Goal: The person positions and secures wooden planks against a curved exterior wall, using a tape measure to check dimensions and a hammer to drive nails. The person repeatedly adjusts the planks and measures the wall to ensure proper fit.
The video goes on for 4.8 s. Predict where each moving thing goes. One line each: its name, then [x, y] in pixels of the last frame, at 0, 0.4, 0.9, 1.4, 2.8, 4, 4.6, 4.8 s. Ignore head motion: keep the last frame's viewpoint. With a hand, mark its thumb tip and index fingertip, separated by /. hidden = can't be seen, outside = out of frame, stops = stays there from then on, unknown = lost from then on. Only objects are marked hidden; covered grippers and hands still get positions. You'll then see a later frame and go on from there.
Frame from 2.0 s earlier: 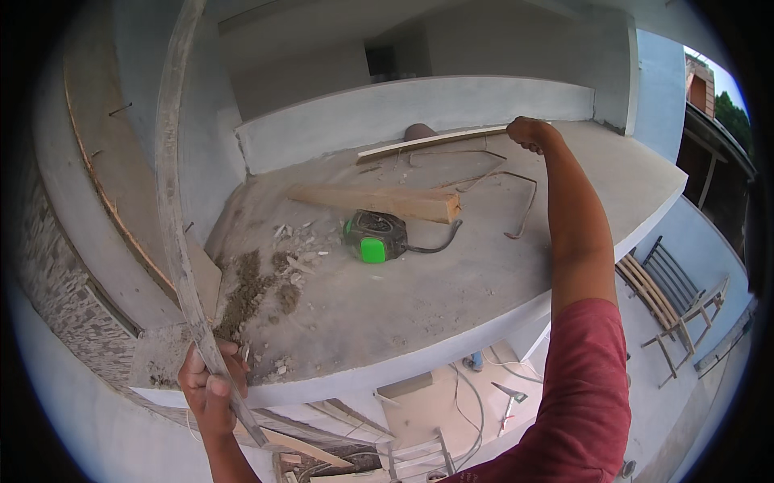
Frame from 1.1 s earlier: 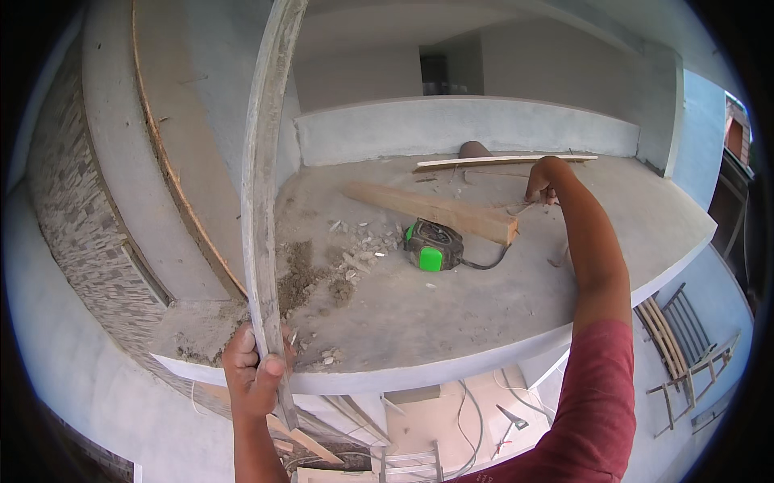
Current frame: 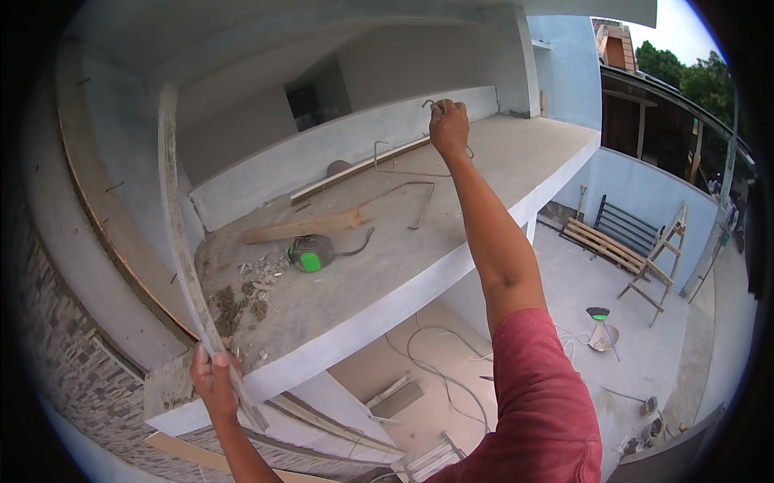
long grey metal straightedge: [179, 248] [172, 259] [220, 268] [345, 375] hidden [27, 238] [36, 233] [37, 230]
bent rebar clamp: [417, 151] [577, 319] outside [479, 477] [424, 431] hidden hidden hidden
left hand: [216, 350]/[222, 342] [214, 357]/[219, 340] [290, 433]/[292, 413] outside/[365, 481] unknown
right hand: [434, 107]/[438, 106] [613, 201]/[605, 198] [436, 424]/[429, 424] [423, 479]/[425, 462] [463, 425]/[464, 429] [503, 433]/[493, 423] stops

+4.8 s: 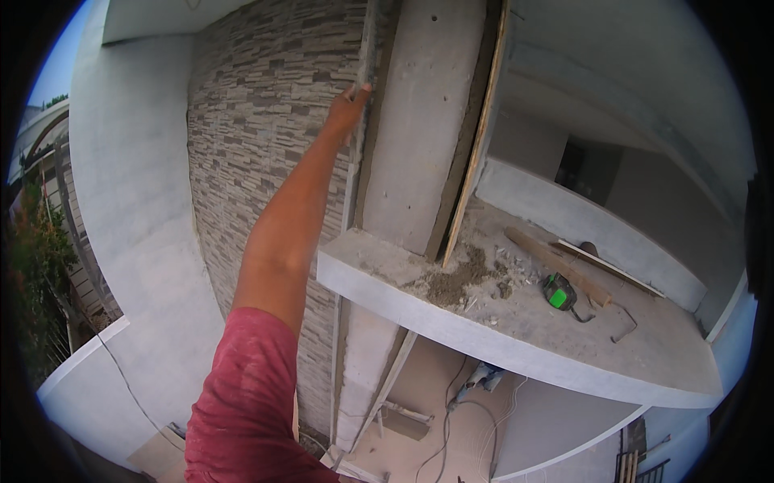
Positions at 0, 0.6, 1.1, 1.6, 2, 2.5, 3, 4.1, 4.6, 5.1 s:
long grey metal straightedge: [368, 48] [379, 46] [372, 72] [369, 90] [371, 91] [373, 84] [371, 93] [372, 83] [373, 77] [373, 83]
bent rebar clamp: hidden hidden hidden [439, 457] [455, 456] [698, 275] [619, 162] [372, 44] [359, 69] [371, 74]
left hand: [371, 84]/[350, 90] [376, 85]/[357, 90] [358, 128]/[356, 133] [362, 135]/[352, 135] [364, 136]/[352, 136] [368, 150]/[351, 150] [369, 154]/[360, 151] [376, 158]/[367, 149] stops
right hand: outside outside outside outside outside [628, 464]/[623, 453] [640, 285]/[626, 287] [421, 129]/[422, 163] [405, 137]/[413, 169] [418, 145]/[427, 176]

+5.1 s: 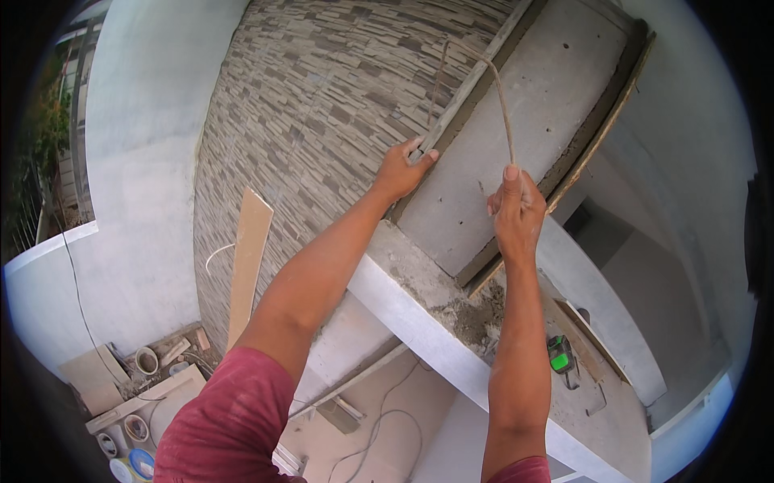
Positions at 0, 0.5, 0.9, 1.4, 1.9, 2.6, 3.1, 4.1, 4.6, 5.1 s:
long grey metal straightedge: [474, 76] [469, 83] [467, 87] [468, 85] [486, 75] [487, 55] [491, 53] [469, 82] stops
bent rebar clamp: [492, 68] [481, 77] [485, 78] [493, 75] [486, 83] [483, 105] [486, 110] [502, 103] stops
left hand: [436, 155]/[425, 140] [437, 154]/[425, 142] [436, 156]/[428, 141] [433, 159]/[424, 140] [447, 205]/[435, 185] [448, 77]/[446, 87] [457, 87]/[450, 89] [407, 137]/[409, 140] stops
right hand: [512, 166]/[501, 200] [501, 170]/[492, 199] [500, 166]/[489, 193] [514, 165]/[504, 194] [507, 164]/[500, 194] [498, 160]/[488, 191] [498, 161]/[490, 188] [514, 161]/[501, 190] [510, 157]/[499, 188] [509, 155]/[495, 183]

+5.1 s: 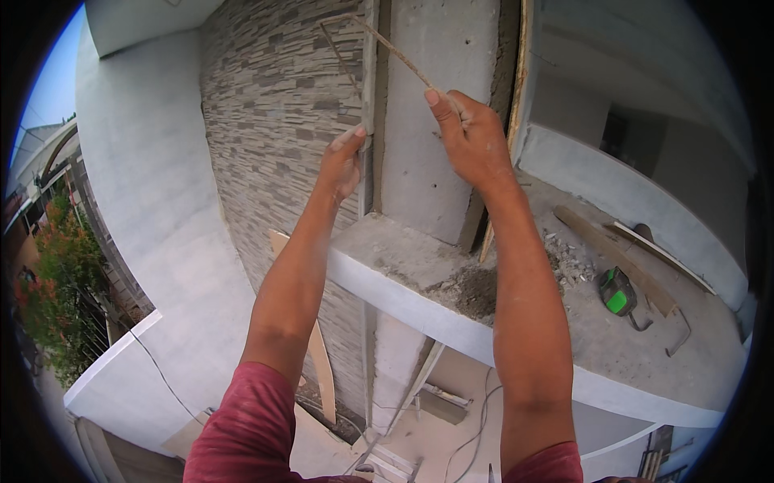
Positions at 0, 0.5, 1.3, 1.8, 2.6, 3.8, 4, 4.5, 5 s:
long grey metal straightedge: [369, 51] [370, 49] [361, 128] stops
bent rebar clamp: [389, 46] [394, 44] [436, 68] [437, 62] [439, 53] [507, 103] [507, 107] [489, 96] [473, 115]
left hand: [362, 128]/[372, 124] [352, 131]/[359, 129] [506, 213]/[442, 158] [498, 197]/[448, 143] unknown
right hand: [427, 93]/[442, 129] [433, 91]/[444, 125] [433, 78]/[447, 116] [437, 78]/[448, 107] [436, 68]/[459, 103] [487, 106]/[525, 144] [488, 115]/[524, 150] [505, 131]/[531, 164] [504, 157]/[524, 177]

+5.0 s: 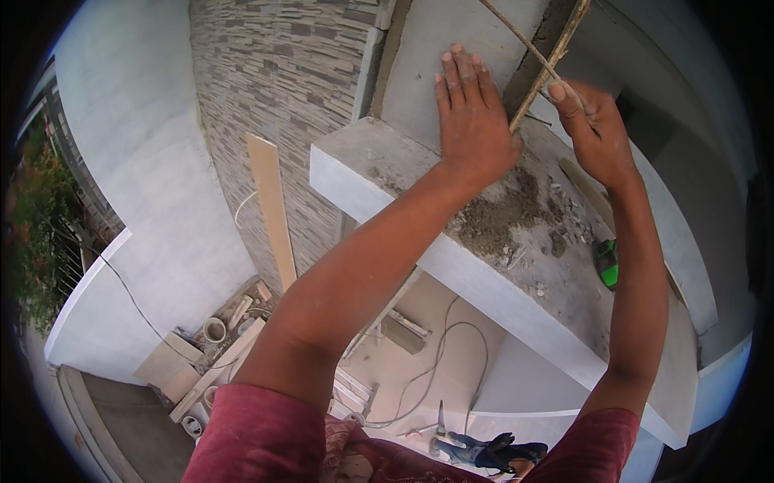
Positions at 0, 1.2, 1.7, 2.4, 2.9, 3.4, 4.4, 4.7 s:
bent rebar clamp: [518, 34] [461, 149] [475, 145] stops
green and black tape measure: [607, 264] [607, 264] [607, 264] [605, 254] [623, 279] [371, 381] [198, 445] [258, 432]
thick wooden block: [593, 199] [593, 199] [593, 199] [593, 199] [628, 261] [611, 259] stops
left hand: [513, 132]/[472, 61] [446, 208]/[416, 160] [437, 375]/[447, 353] [370, 393]/[372, 384] [381, 368]/[393, 358] [370, 356]/[397, 359] [216, 393]/[218, 411] [361, 381]/[322, 397]
right hand: [547, 86]/[556, 116] [585, 139]/[584, 138] [610, 198]/[621, 200] [589, 260]/[613, 254] [601, 278]/[636, 269] [360, 416]/[396, 368] [575, 122]/[566, 125] [521, 111]/[511, 125]

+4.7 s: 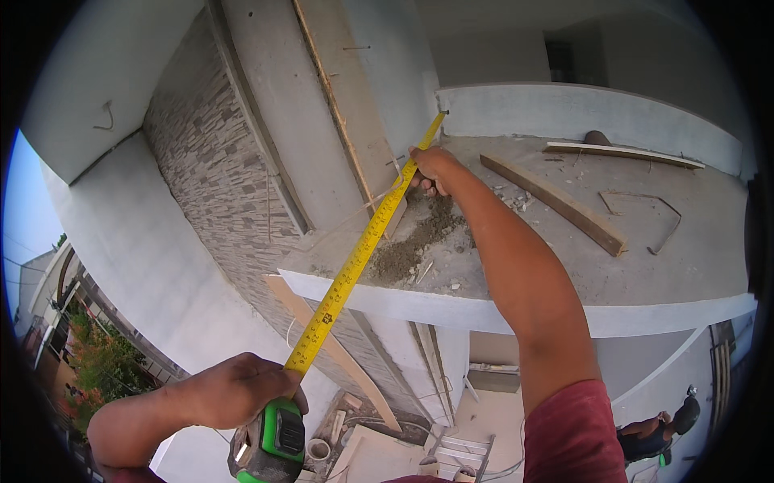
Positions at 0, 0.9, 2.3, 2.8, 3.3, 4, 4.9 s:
bent rebar clamp: [351, 215] [351, 215] [339, 221] [323, 175] [325, 180] [333, 208] [333, 208]
green and black tape measure: [270, 442] [300, 361] [275, 335] [264, 327] [245, 304] [244, 301] [255, 304]
left hand: [294, 381]/[296, 407] [324, 299]/[318, 330] [314, 278]/[311, 314] [305, 268]/[297, 304] [297, 250]/[287, 292] [297, 242]/[285, 288] [300, 249]/[294, 282]
right hand: [410, 151]/[411, 168] [409, 163]/[415, 187] [388, 174]/[381, 179] [382, 153]/[378, 167] [384, 159]/[378, 170] [331, 262]/[341, 258] [392, 141]/[412, 142]

